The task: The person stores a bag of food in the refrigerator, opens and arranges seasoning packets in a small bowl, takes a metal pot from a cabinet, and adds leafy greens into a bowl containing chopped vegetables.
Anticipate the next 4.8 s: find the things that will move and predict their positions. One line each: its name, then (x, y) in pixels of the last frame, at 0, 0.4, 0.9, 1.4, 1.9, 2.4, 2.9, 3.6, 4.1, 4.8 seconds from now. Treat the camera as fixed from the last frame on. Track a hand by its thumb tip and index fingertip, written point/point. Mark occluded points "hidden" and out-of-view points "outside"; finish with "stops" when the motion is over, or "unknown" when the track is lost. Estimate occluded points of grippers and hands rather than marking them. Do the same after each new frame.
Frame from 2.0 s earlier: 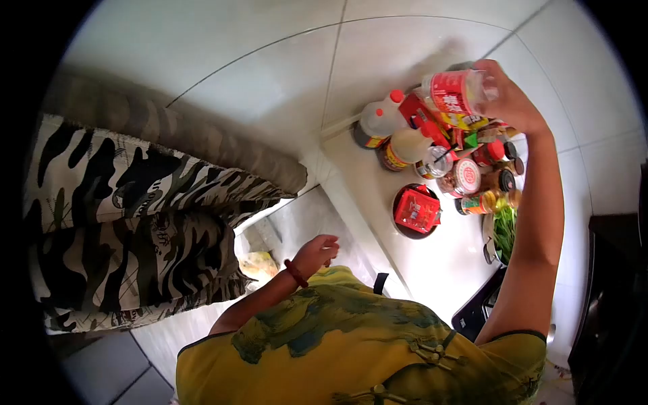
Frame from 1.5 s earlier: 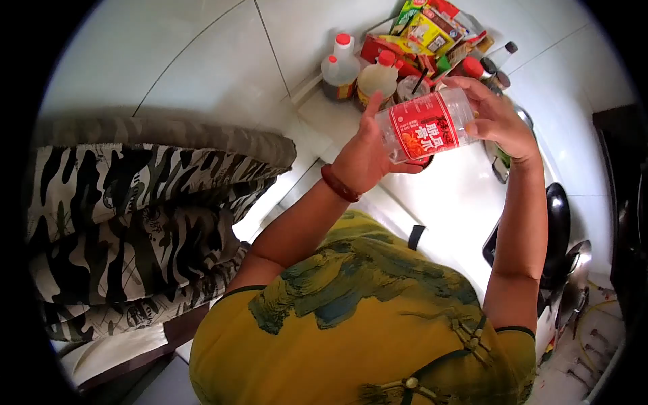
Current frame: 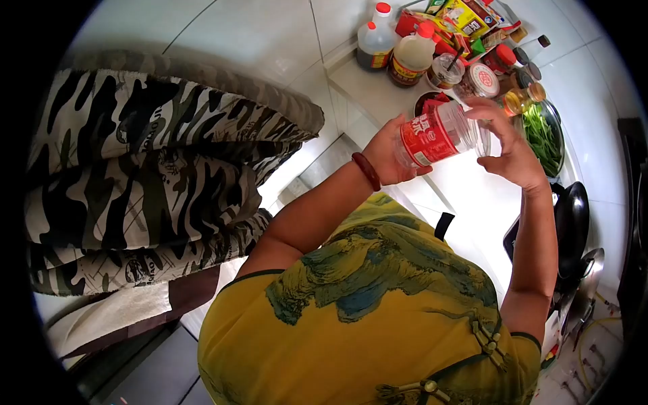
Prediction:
clear plastic jar with red label: (433, 135) (424, 121) (392, 118) (364, 134) (372, 134) (378, 136) (389, 133) (408, 126) (412, 127) (386, 126)
clear plastic jar lid: (480, 128) (478, 161) (480, 162) stops
bunch of red seasoning packets: (433, 102) (433, 102) (433, 102) (433, 102) (433, 102) (449, 120) (455, 118) (456, 111) (454, 120) (469, 118)
left hand: (402, 114)/(432, 128) (385, 111)/(398, 114) (360, 119)/(374, 117) (337, 134)/(355, 127) (344, 130)/(363, 127) (350, 131)/(369, 129) (360, 127)/(380, 125) (379, 115)/(397, 112) (382, 117)/(401, 115) (359, 119)/(381, 111)
right hand: (484, 158)/(471, 115) (471, 173)/(482, 145) (473, 149)/(478, 139) (451, 139)/(446, 139) (458, 145)/(454, 142) (458, 130)/(468, 115) (465, 126)/(465, 114) (470, 115)/(467, 100) (471, 123)/(450, 109) (484, 121)/(472, 108)

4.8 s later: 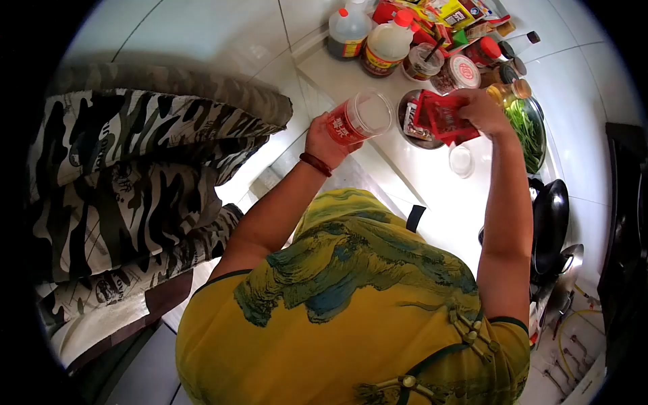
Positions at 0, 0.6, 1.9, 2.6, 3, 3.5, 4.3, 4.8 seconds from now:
clear plastic jar with red label: (355, 119) (359, 122) (364, 124) (358, 130) (375, 132) (374, 142) (357, 140) (361, 141)
bunch of red seasoning packets: (446, 116) (426, 117) (422, 117) (447, 99) (431, 114) (414, 143) (438, 114) (426, 116)
left hand: (326, 112)/(350, 103) (328, 116)/(351, 108) (330, 116)/(359, 112) (323, 121)/(349, 118) (344, 117)/(369, 120) (344, 122)/(369, 125) (324, 130)/(346, 128) (329, 131)/(352, 127)
right hand: (462, 116)/(449, 102) (455, 111)/(453, 94) (436, 128)/(440, 107) (454, 109)/(455, 96) (452, 124)/(440, 100) (436, 145)/(425, 140) (449, 121)/(445, 106) (453, 169)/(468, 142)

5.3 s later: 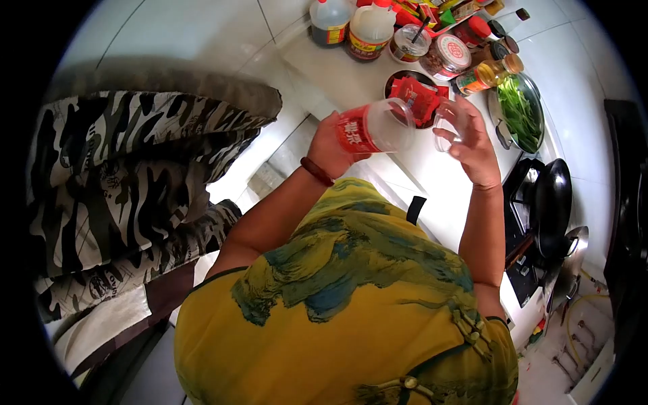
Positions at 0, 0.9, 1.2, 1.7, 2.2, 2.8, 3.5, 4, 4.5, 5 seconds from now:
clear plastic jar with red label: (373, 128) (379, 131) (373, 126) (449, 13) outside outside outside outside hidden hidden
clear plastic jar lid: (448, 129) (419, 138) (414, 129) (496, 31) outside outside outside outside hidden hidden
steel pot of leafy greens: (518, 112) (518, 112) (518, 112) (518, 112) (518, 112) (518, 112) (518, 112) (518, 112) (518, 112) (538, 129)
left hand: (334, 112)/(363, 110) (356, 131)/(352, 104) (341, 112)/(347, 97) (326, 102)/(343, 95) (281, 155)/(290, 146) (285, 151)/(296, 145) (399, 172)/(387, 190) (433, 234)/(427, 234) (487, 196)/(484, 198) (501, 129)/(497, 132)
right hand: (449, 150)/(454, 98) (424, 114)/(411, 115) (419, 139)/(430, 94) (470, 37)/(511, 15) outside outside (440, 228)/(439, 238) (423, 296)/(427, 299) (409, 323)/(410, 322) (397, 321)/(397, 320)

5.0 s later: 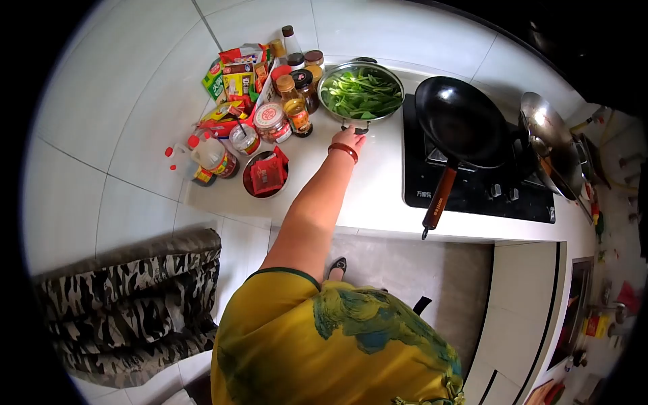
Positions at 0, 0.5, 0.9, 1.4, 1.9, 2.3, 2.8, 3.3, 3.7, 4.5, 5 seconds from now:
steel pot of leafy greens: (360, 92) (358, 178) (351, 194) (353, 197) (354, 201) (352, 205) (354, 202) (355, 201) (353, 200) (360, 192) (358, 182)
left hand: (350, 124)/(354, 128) (306, 207)/(306, 209) (286, 190)/(290, 192) (286, 187)/(291, 190) (289, 204)/(294, 207) (322, 252)/(328, 245) (334, 252)/(342, 245) (337, 254)/(347, 246) (334, 252)/(346, 247) (331, 244)/(343, 240) (332, 233)/(342, 227)
right hand: (431, 339)/(432, 338) (431, 298)/(431, 296) (434, 216)/(426, 216) (418, 189)/(418, 189) (436, 204)/(430, 201) (445, 248)/(441, 245) (454, 261)/(450, 258) (450, 265)/(447, 263) (447, 268)/(443, 267) (444, 274)/(442, 272) (442, 283)/(440, 281)

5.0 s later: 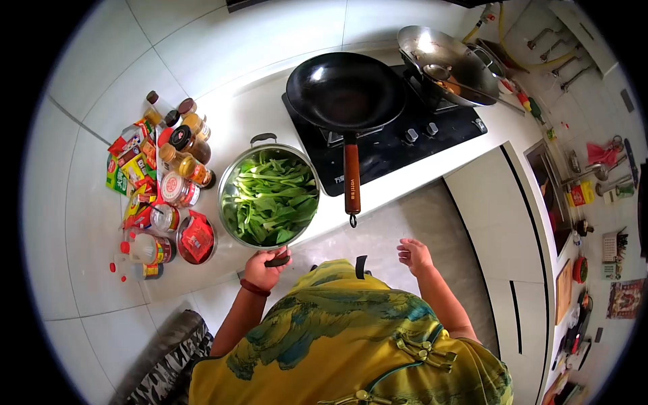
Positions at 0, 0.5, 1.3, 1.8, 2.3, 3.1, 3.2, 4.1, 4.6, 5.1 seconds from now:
steel pot of leafy greens: (269, 196) (267, 190) (263, 173) (251, 158) stops
white cabinet door with black edge: hidden hidden hidden hidden (272, 259) (235, 316) (235, 324) (251, 358) (250, 363) (250, 368)
left hand: (271, 255)/(278, 244) (268, 246)/(276, 235) (263, 227)/(270, 217) (256, 231)/(262, 228) (250, 259)/(264, 245) (286, 329)/(275, 331) (282, 339)/(271, 341) (267, 364)/(261, 366) (266, 368)/(262, 370) (271, 373)/(261, 370)
right hand: (404, 242)/(402, 241) (410, 250)/(407, 250) (410, 274)/(408, 275) (426, 266)/(424, 266) (461, 282)/(461, 285) (351, 276)/(351, 274) (330, 278)/(330, 276) (306, 280)/(312, 279) (312, 272)/(315, 270) (315, 284)/(319, 279)

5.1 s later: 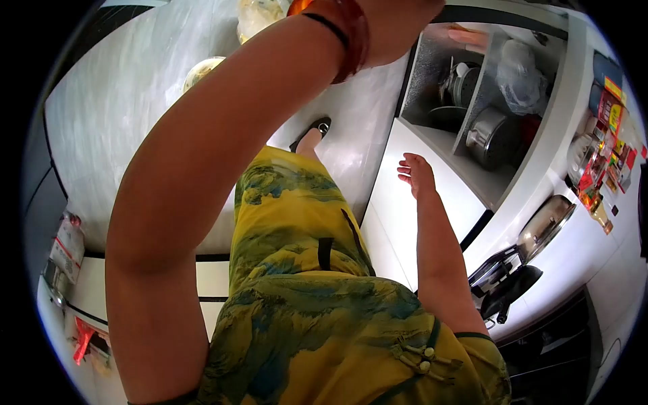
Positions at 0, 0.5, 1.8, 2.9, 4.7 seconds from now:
white cabinet door with black edge: (486, 16) outside outside (494, 26) hidden
translucent plastic bag: (520, 78) (520, 78) (517, 71) (510, 53) (517, 73)
left hand: (405, 22)/outside (398, 8)/outside (417, 9)/outside (401, 19)/outside unknown
right hand: (408, 154)/(403, 156) (395, 153)/(393, 155) (524, 84)/(524, 88) (485, 70)/(491, 58) unknown

